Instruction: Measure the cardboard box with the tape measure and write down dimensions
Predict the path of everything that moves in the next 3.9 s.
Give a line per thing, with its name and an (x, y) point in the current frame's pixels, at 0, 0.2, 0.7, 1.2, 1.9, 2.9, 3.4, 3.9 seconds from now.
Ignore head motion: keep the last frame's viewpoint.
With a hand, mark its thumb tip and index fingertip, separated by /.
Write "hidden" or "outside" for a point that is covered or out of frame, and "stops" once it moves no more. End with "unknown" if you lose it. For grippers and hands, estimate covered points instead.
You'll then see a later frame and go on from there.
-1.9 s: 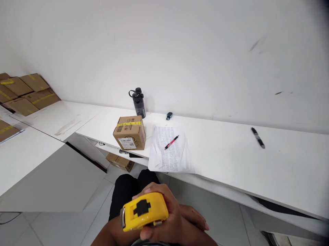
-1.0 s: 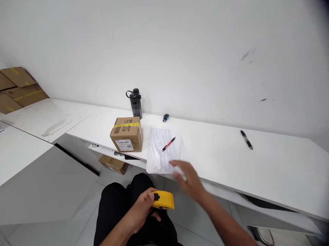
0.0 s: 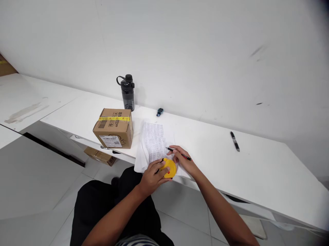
yellow tape measure: (168, 168) (167, 167) (169, 181) (135, 177) (155, 140) (151, 135) (150, 136) (170, 154)
red and black pen: (179, 154) (184, 157) (182, 156) (182, 156) (181, 158) (183, 158) (171, 149) (159, 140)
left hand: (170, 181)/(170, 169) (168, 179)/(166, 165) (168, 197)/(167, 180) (135, 184)/(134, 176) (154, 149)/(153, 140) (152, 140)/(144, 139) (152, 140)/(144, 140) (164, 153)/(149, 147)
right hand: (174, 151)/(169, 149) (172, 151)/(171, 156) (169, 152)/(172, 160) (170, 151)/(176, 160) (169, 153)/(175, 162) (171, 152)/(174, 161) (173, 148)/(177, 140) (165, 158)/(176, 136)

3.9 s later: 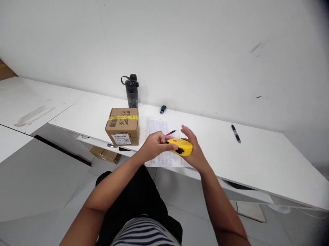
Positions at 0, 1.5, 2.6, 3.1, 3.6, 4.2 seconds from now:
yellow tape measure: (180, 147) (160, 141) (110, 158) (101, 151) (103, 154) (115, 144)
small cardboard box with yellow tape and white label: (123, 126) (123, 126) (123, 126) (123, 126) (123, 126) (127, 134)
left hand: (176, 146)/(161, 141) (109, 115)/(108, 113) (121, 100)/(125, 101) (134, 114)/(133, 112) (129, 115)/(125, 118) (124, 115)/(120, 122)
right hand: (175, 151)/(184, 130) (155, 148)/(157, 137) (100, 170)/(118, 146) (91, 162)/(105, 140) (98, 165)/(110, 143) (106, 158)/(118, 133)

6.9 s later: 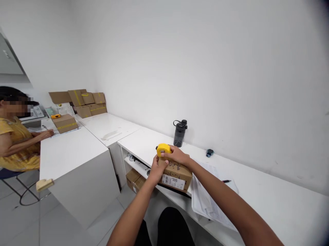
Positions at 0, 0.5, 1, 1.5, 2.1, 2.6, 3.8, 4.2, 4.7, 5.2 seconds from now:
yellow tape measure: (163, 150) (185, 156) (198, 159) (162, 150) (225, 193) (215, 184) stops
red and black pen: (223, 182) (223, 182) (223, 182) (223, 182) (223, 182) (219, 178) (261, 211) stops
left hand: (164, 160)/(159, 153) (165, 159)/(161, 153) (165, 158)/(162, 152) (167, 156)/(157, 150) (220, 192)/(215, 186) (223, 190)/(213, 184) (220, 187)/(209, 183) stops
right hand: (161, 154)/(161, 151) (184, 162)/(181, 156) (195, 165)/(193, 159) (162, 154)/(165, 149) (235, 202)/(219, 196) (229, 180)/(224, 179) (240, 197)/(242, 210) stops

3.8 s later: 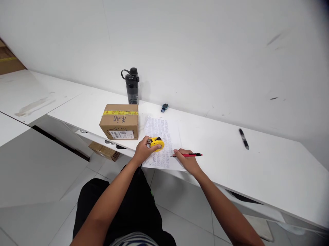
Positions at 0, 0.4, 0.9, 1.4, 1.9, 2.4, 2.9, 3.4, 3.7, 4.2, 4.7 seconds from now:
yellow tape measure: (157, 144) (157, 144) (157, 144) (156, 144) (154, 145) (146, 148) (110, 139) (137, 113) (145, 114) (140, 117) (109, 155)
red and black pen: (187, 155) (187, 155) (188, 155) (188, 155) (189, 157) (167, 140) (162, 134) stops
left hand: (160, 146)/(153, 144) (160, 146)/(153, 143) (160, 146)/(153, 143) (160, 146)/(153, 143) (160, 150)/(152, 145) (153, 153)/(142, 145) (94, 148)/(101, 145) (88, 118)/(88, 126) (86, 115)/(84, 124) (97, 117)/(97, 123) (114, 98)/(114, 104)
right hand: (174, 150)/(175, 158) (175, 149)/(175, 157) (176, 150)/(175, 157) (176, 150)/(175, 157) (176, 151)/(176, 160) (167, 150)/(173, 137) (110, 147)/(119, 129) (138, 118)/(139, 108) (146, 116)/(145, 107) (142, 121)/(145, 113) (101, 161)/(106, 142)

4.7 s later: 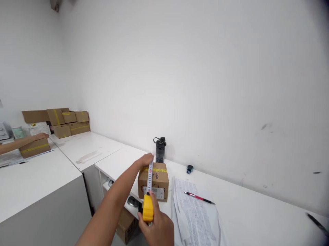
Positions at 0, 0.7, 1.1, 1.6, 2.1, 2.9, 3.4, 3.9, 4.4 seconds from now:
yellow tape measure: (148, 208) (152, 189) (151, 187) (152, 181) (154, 172) (153, 174) (155, 186) (153, 186) (151, 189)
left hand: (155, 154)/(153, 158) (156, 159)/(152, 162) (156, 159)/(152, 162) (156, 159)/(152, 162) (156, 160)/(152, 162) (157, 161)/(153, 164) (157, 160)/(153, 163) (156, 160)/(152, 162) (153, 154)/(150, 162)
right hand: (144, 211)/(150, 191) (147, 192)/(153, 180) (147, 189)/(153, 177) (147, 184)/(153, 173) (148, 173)/(153, 172) (148, 167)/(151, 171) (147, 188)/(155, 176) (147, 187)/(154, 174) (148, 191)/(155, 176)

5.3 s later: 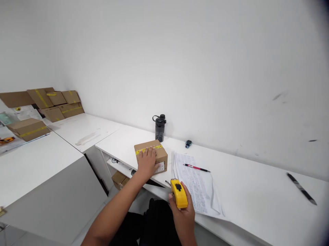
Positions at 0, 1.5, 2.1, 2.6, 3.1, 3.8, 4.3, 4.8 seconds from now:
yellow tape measure: (179, 194) (164, 220) (170, 219) (196, 222) (190, 148) (181, 149) (177, 149) (177, 148)
left hand: (161, 165)/(157, 149) (156, 206)/(154, 209) (135, 191)/(131, 193) (101, 183)/(101, 185) (135, 151)/(132, 156) (149, 146)/(146, 145) (149, 146)/(148, 147) (148, 146)/(149, 149)

